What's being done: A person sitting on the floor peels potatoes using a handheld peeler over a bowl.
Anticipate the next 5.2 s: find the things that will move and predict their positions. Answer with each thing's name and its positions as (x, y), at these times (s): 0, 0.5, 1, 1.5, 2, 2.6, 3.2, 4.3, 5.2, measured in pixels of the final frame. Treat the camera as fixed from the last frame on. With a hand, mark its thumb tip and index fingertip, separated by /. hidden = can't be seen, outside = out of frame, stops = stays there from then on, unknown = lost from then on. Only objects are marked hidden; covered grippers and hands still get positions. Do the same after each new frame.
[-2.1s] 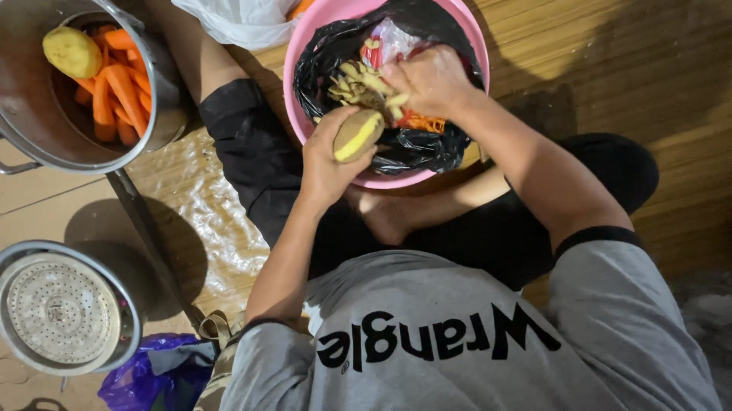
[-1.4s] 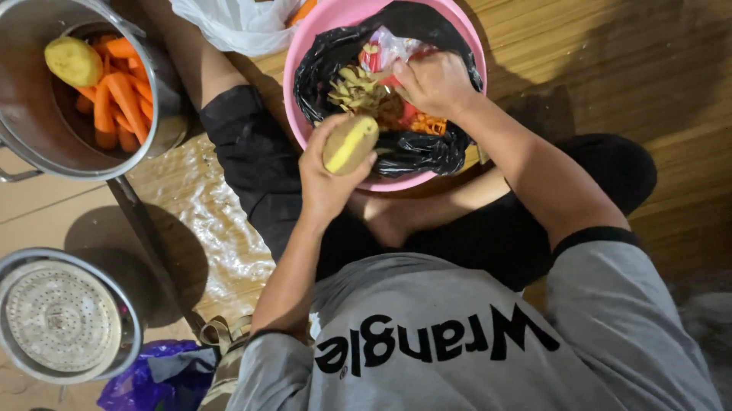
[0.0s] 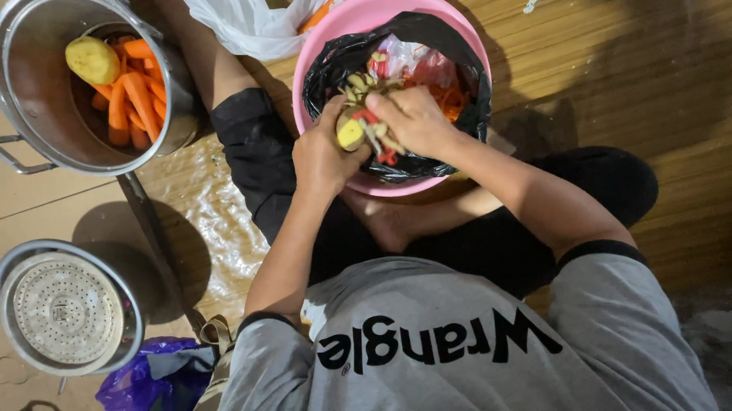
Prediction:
large partly peeled potato: (353, 129) (359, 136) (352, 131) (348, 138) (339, 145) (332, 125) (355, 143) (355, 137) (355, 145)
red handheld peeler: (383, 129) (390, 120) (397, 100) (404, 102) (404, 103) (389, 106) (380, 131) (386, 122) (407, 109)
left hand: (369, 150)/(345, 107) (367, 152)/(351, 110) (370, 156)/(347, 115) (368, 159)/(342, 115) (362, 173)/(333, 122) (354, 151)/(324, 102) (376, 171)/(354, 116) (374, 163)/(349, 108) (372, 170)/(355, 116)
right hand: (371, 93)/(387, 132) (373, 96)/(399, 112) (394, 75)/(417, 101) (400, 69)/(420, 97) (396, 72)/(420, 101) (383, 74)/(399, 103) (361, 102)/(387, 115) (382, 89)/(401, 110) (397, 80)/(394, 92)

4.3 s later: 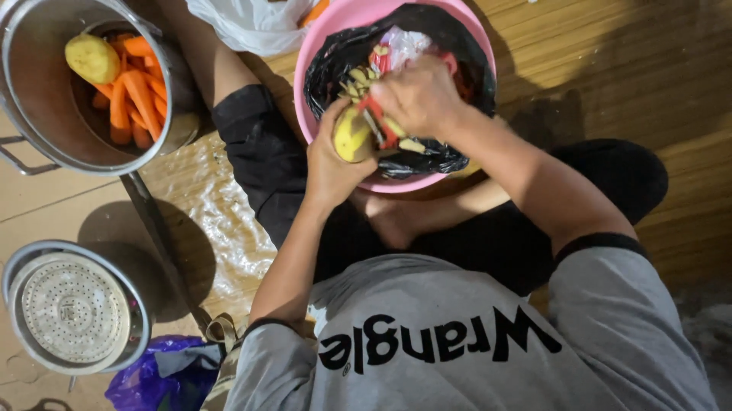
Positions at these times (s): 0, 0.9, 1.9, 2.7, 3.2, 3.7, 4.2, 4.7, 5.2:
large partly peeled potato: (353, 132) (354, 141) (339, 128) (336, 137) (353, 129) (356, 136) (359, 139) (350, 139) (352, 138)
red handheld peeler: (385, 116) (407, 102) (399, 101) (406, 99) (393, 101) (381, 124) stops
left hand: (373, 159)/(347, 103) (371, 166)/(353, 111) (363, 154)/(330, 110) (352, 156)/(322, 111) (363, 161)/(340, 113) (375, 164)/(351, 112) (372, 162)/(350, 106) (369, 156)/(338, 110) (366, 156)/(337, 106)
right hand: (380, 82)/(400, 104) (396, 72)/(394, 85) (396, 70)/(415, 94) (400, 61)/(420, 99) (382, 75)/(379, 101) (373, 92)/(398, 112) (366, 92)/(395, 105) (368, 92)/(391, 109) (362, 86)/(389, 103)

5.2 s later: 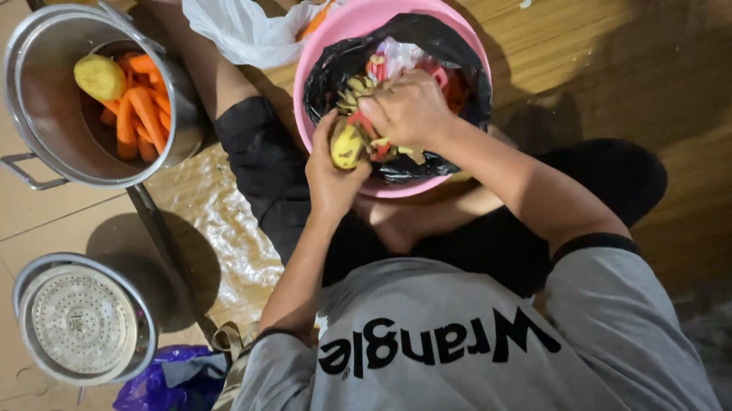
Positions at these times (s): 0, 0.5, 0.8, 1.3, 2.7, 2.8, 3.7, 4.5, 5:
red handheld peeler: (376, 128) (388, 104) (384, 106) (382, 121) (380, 136) (379, 142) (402, 101) (380, 120) (406, 100)
left hand: (364, 162)/(334, 113) (364, 154)/(331, 117) (365, 160)/(326, 123) (366, 170)/(329, 116) (367, 171)/(345, 112) (367, 174)/(350, 112) (365, 177)/(345, 113) (366, 165)/(344, 109) (359, 167)/(332, 115)
right hand: (358, 93)/(385, 109) (379, 78)/(408, 97) (381, 78)/(404, 106) (372, 93)/(393, 109) (362, 116)/(387, 124) (361, 123)/(383, 123) (389, 72)/(400, 79) (369, 92)/(383, 102) (397, 67)/(419, 89)

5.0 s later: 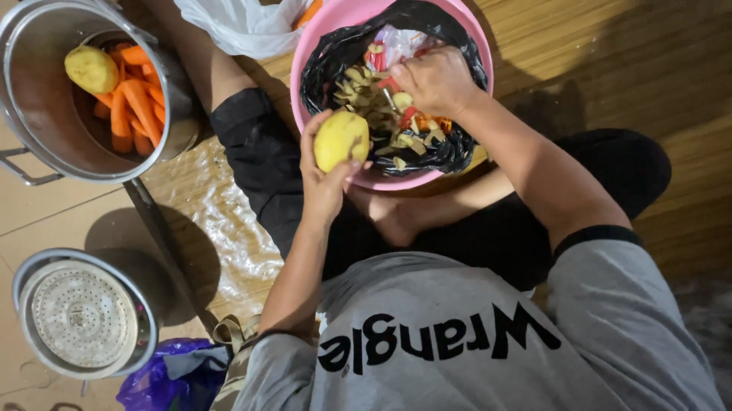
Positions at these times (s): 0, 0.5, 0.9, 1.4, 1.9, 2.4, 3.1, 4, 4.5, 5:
large partly peeled potato: (342, 140) (347, 140) (346, 139) (348, 138) (352, 144) stops
red handheld peeler: (404, 97) (390, 100) (379, 111) (380, 113) (378, 137) (387, 116) (385, 115) (377, 133) (378, 133) (382, 125)
left hand: (356, 165)/(328, 114) (357, 164)/(335, 110) (356, 171)/(340, 110) (356, 172)/(332, 104) (362, 175)/(348, 115) (360, 177)/(351, 121) (365, 174)/(358, 125) (368, 176)/(354, 120) stops
right hand: (394, 64)/(416, 86) (376, 71)/(392, 82) (369, 82)/(393, 96) (367, 83)/(392, 100) (359, 115)/(388, 120) (379, 85)/(390, 90) (377, 88)/(385, 91) (364, 102)/(388, 112) (366, 102)/(389, 113) (374, 95)/(394, 104)

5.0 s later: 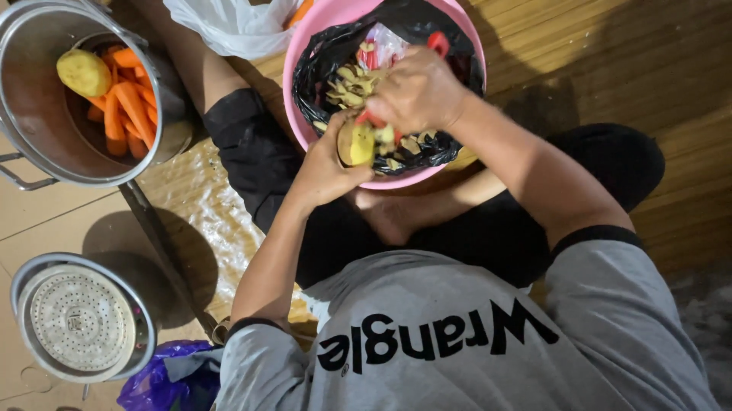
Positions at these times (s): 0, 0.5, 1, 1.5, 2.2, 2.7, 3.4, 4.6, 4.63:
large partly peeled potato: (356, 143) (350, 136) (349, 133) (348, 131) (337, 142) (349, 138) (350, 138) (343, 130) (342, 130)
red handheld peeler: (382, 121) (392, 101) (381, 110) (383, 122) (400, 101) (372, 131) (374, 122) (389, 113) (389, 114)
left hand: (366, 173)/(356, 111) (361, 171)/(350, 105) (368, 167)/(345, 104) (361, 163)/(337, 100) (299, 133)/(344, 119) (317, 112)/(359, 123) (329, 123)/(340, 101) (375, 149)/(332, 111) (373, 147)/(331, 112)
right hand: (375, 90)/(394, 100) (384, 71)/(398, 83) (370, 85)/(394, 94) (374, 91)/(393, 101) (396, 66)/(414, 92) (353, 95)/(377, 107) (362, 78)/(383, 98) (371, 72)/(361, 91) (370, 77)/(360, 91)

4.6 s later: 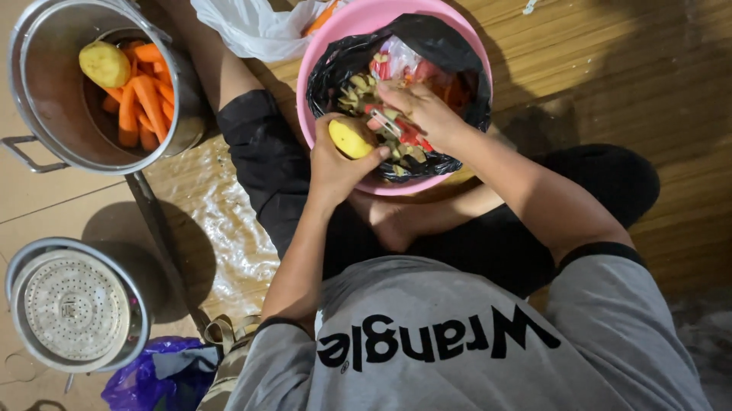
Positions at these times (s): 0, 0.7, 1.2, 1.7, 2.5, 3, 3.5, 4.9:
large partly peeled potato: (352, 137) (369, 141) (363, 142) (365, 143) (360, 148) (351, 139) (364, 136) (356, 140)
red handheld peeler: (399, 123) (384, 133) (391, 129) (384, 134) (393, 120) (397, 113) (380, 134) (390, 126)
left hand: (382, 155)/(342, 119) (388, 163)/(351, 108) (385, 159)/(351, 107) (383, 168)/(354, 112) (375, 174)/(350, 123) (378, 167)/(337, 115) (388, 154)/(350, 109) (376, 167)/(338, 123)
right hand: (384, 87)/(371, 100) (370, 102)/(390, 106) (384, 89)/(406, 108) (372, 109)/(396, 117) (386, 86)/(403, 105) (394, 78)/(413, 104) (366, 100)/(391, 109) (382, 88)/(406, 108)

